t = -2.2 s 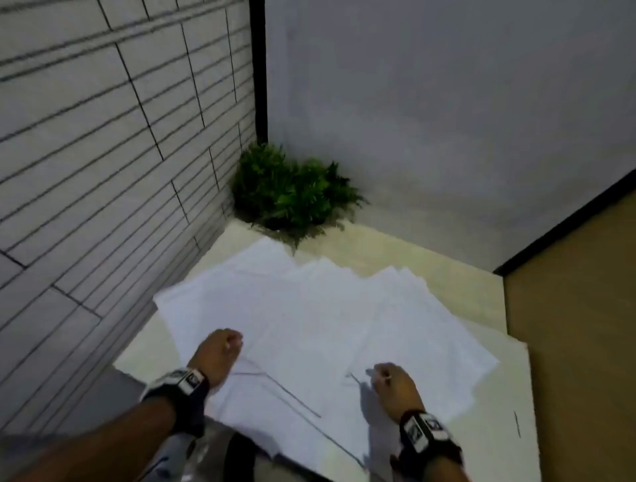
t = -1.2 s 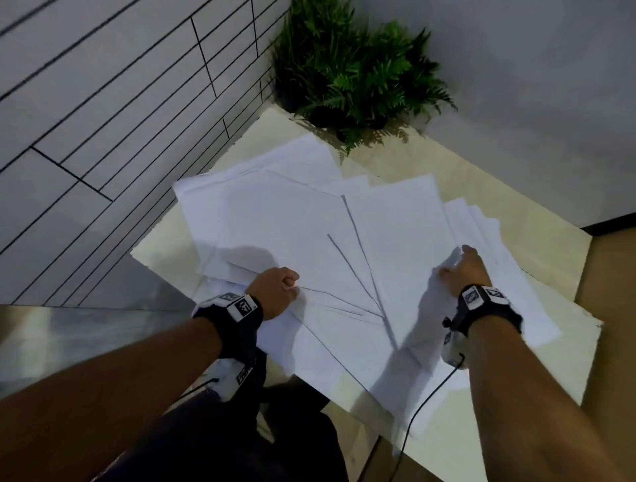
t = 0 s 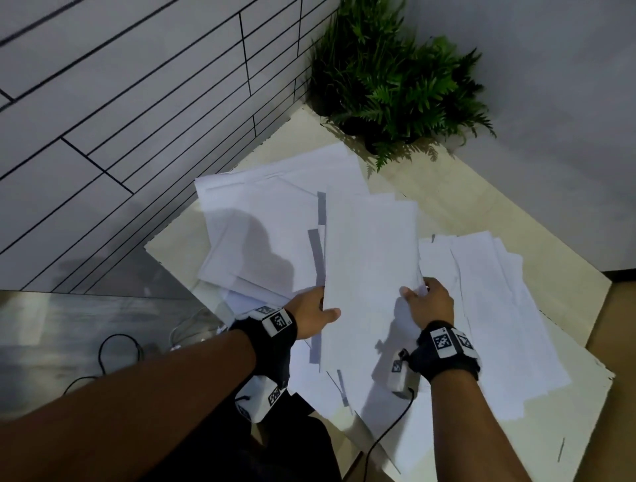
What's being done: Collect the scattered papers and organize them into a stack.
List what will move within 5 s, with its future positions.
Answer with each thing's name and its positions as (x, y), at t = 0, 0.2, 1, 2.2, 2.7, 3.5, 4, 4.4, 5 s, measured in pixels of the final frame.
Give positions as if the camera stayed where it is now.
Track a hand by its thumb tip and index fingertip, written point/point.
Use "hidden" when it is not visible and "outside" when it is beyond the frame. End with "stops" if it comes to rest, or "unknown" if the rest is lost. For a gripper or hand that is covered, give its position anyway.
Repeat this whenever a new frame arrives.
stack of white paper: (370, 286) (345, 272) (309, 279) (342, 325) (333, 319) (303, 310) (297, 303) (309, 302) (332, 310)
bunch of white sheets: hidden hidden hidden hidden hidden (386, 330) (415, 296) (524, 266) hidden
left hand: (340, 308)/(338, 298) (314, 295)/(302, 292) (255, 266)/(242, 244) (350, 267)/(341, 239) (339, 244)/(360, 210) (290, 263)/(282, 246) (266, 249)/(269, 234) (280, 242)/(284, 229) (318, 269)/(316, 249)
right hand: (405, 287)/(416, 283) (399, 260)/(394, 260) (342, 260)/(355, 227) (419, 274)/(428, 253) (409, 273)/(434, 258) (399, 320)/(418, 286) (452, 301)/(460, 305) (535, 290)/(540, 288) (377, 287)/(388, 286)

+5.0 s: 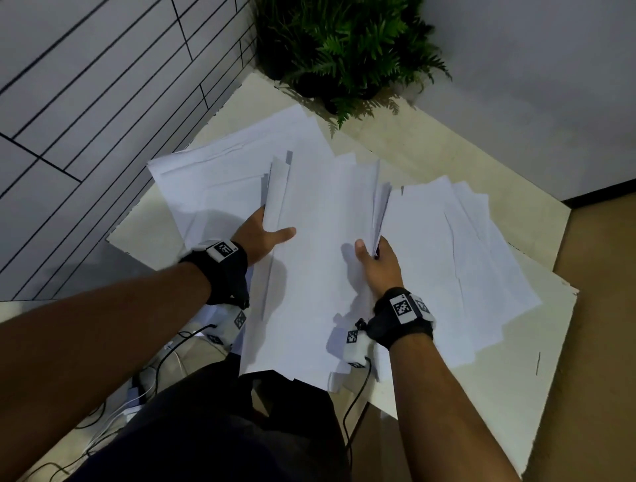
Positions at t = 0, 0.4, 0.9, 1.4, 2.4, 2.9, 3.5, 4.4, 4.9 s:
stack of white paper: (313, 270) (301, 275) (302, 272) (299, 277) (284, 281) (275, 282) (277, 251) (294, 255) (294, 258)
bunch of white sheets: hidden hidden (414, 262) (414, 262) (404, 272) (337, 280) (388, 256) (395, 280) (397, 285)
left hand: (293, 233)/(288, 214) (278, 248)/(278, 219) (295, 208)/(290, 168) (301, 208)/(301, 166) (257, 219)/(245, 210) (268, 220)/(261, 211) (239, 199)/(236, 193) (261, 204)/(259, 191) (267, 210)/(265, 196)
right hand: (354, 242)/(365, 240) (377, 208)/(417, 199) (342, 199)/(352, 184) (345, 208)/(382, 189) (424, 278)/(467, 264) (364, 256)/(388, 259) (427, 255)/(428, 258) (420, 279)/(442, 260) (416, 275)/(455, 247)

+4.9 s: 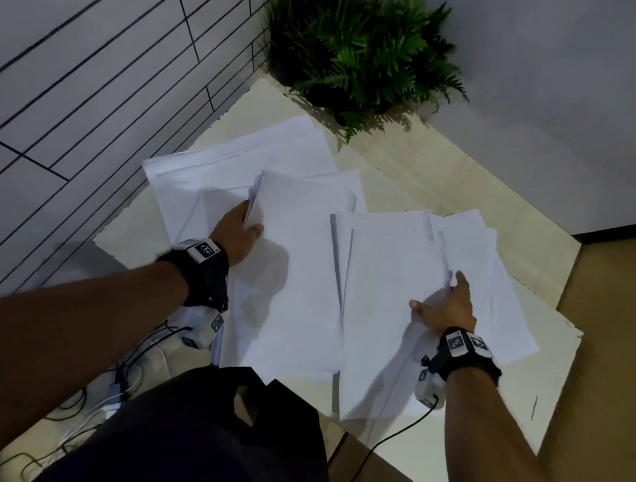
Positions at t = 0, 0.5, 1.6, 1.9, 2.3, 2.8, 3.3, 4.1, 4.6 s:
stack of white paper: (286, 276) (290, 272) (309, 288) (305, 292) (299, 310) (309, 302) (293, 290) (275, 283) (272, 285)
bunch of white sheets: (393, 313) (434, 279) hidden hidden hidden hidden hidden hidden hidden
bunch of white sheets: hidden hidden hidden hidden hidden hidden (329, 185) (356, 220) (375, 223)
left hand: (262, 224)/(261, 209) (258, 218)/(261, 204) (299, 228)/(295, 202) (289, 226)/(299, 176) (293, 223)/(300, 207) (301, 210)/(296, 199) (278, 225)/(269, 221) (241, 216)/(230, 203) (239, 217)/(232, 206)
right hand: (413, 302)/(456, 277) (492, 278)/(492, 279) (362, 235)/(391, 228) (356, 230)/(397, 198) (353, 231)/(364, 215) (395, 219)/(386, 228) (381, 228)/(369, 240) (376, 241)/(380, 239) (389, 239)/(396, 230)

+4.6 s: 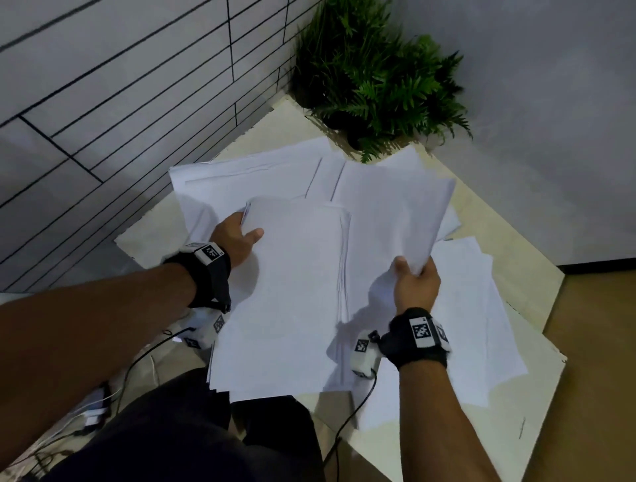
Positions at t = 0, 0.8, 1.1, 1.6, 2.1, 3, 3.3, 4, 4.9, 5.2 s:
bunch of white sheets: (390, 244) (391, 261) (382, 227) (388, 187) (499, 184) hidden hidden hidden hidden hidden
bunch of white sheets: hidden hidden hidden hidden hidden (409, 297) (409, 297) (409, 297) (399, 328) (445, 323)
left hand: (261, 229)/(253, 218) (248, 226)/(242, 215) (245, 227)/(241, 220) (246, 224)/(244, 220) (248, 224)/(245, 217) (285, 226)/(269, 201) (283, 225)/(280, 195) (283, 211)/(281, 193) (276, 243)/(267, 227) (277, 242)/(271, 226)
right hand: (400, 259)/(406, 252) (427, 263)/(432, 264) (416, 220)/(420, 222) (410, 199)/(421, 199) (527, 215)/(507, 216) (338, 261)/(364, 255) (341, 219)/(366, 192) (343, 257)/(359, 250) (426, 323)/(434, 339) (477, 328)/(488, 338)

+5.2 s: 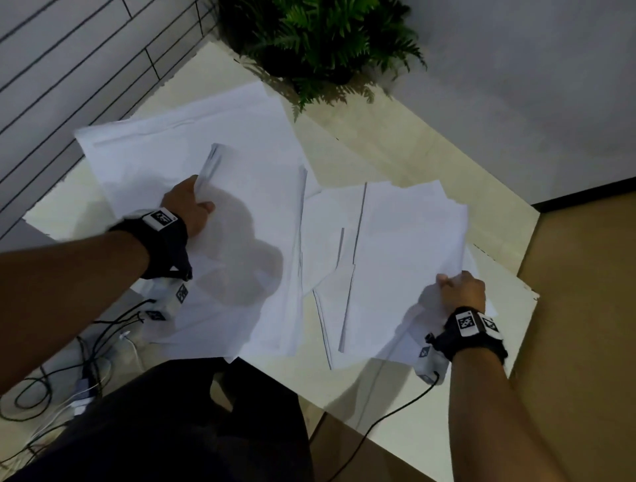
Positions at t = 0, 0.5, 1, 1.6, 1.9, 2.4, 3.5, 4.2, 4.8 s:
stack of white paper: (241, 256) (243, 258) (234, 256) (246, 259) (244, 256) (237, 257) (241, 259) (234, 261) (233, 268)
bunch of white sheets: (402, 270) (390, 264) (330, 200) hidden hidden hidden hidden hidden hidden
bunch of white sheets: hidden hidden hidden (361, 254) (344, 242) (369, 252) (441, 183) (355, 144) (274, 239)
left hand: (213, 202)/(206, 186) (213, 202)/(206, 186) (221, 200)/(216, 190) (222, 200)/(213, 180) (218, 201)/(208, 178) (207, 199)/(196, 176) (207, 188)/(202, 183) (201, 191)/(200, 192) (207, 194)/(202, 192)
right hand: (441, 274)/(453, 283) (427, 263)/(433, 263) (389, 216)/(394, 210) (330, 242)/(357, 240) (372, 233)/(363, 242) (432, 225)/(427, 236) (478, 194)/(488, 201) (369, 188)/(377, 167) (328, 227)/(333, 226)

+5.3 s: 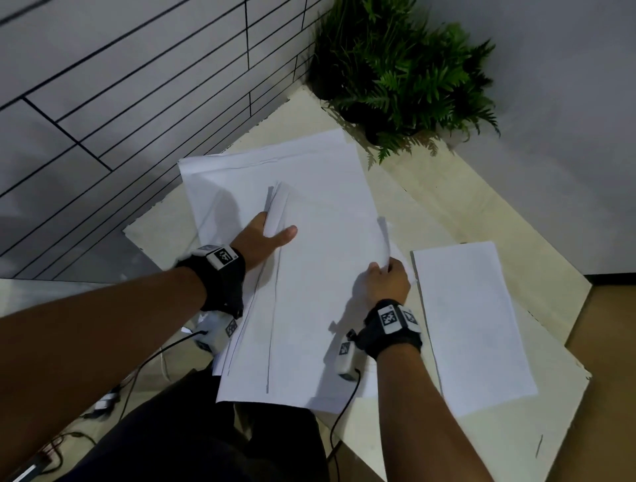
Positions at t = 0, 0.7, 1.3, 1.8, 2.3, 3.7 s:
stack of white paper: (303, 303) (326, 314) (324, 335) (327, 335) (328, 322) (293, 317)
white paper sheet: (472, 326) (472, 326) (472, 326) (472, 326) (441, 332) (395, 290)
left hand: (294, 229)/(282, 220) (319, 252)/(311, 228) (327, 245)/(331, 219) (330, 252)/(327, 207) (321, 239)/(320, 216) (275, 231)/(270, 210)
right hand: (375, 263)/(378, 263) (410, 239)/(398, 245) (407, 261)/(395, 256) (421, 259)/(405, 259) (435, 312)/(446, 296) (398, 277)/(414, 280)

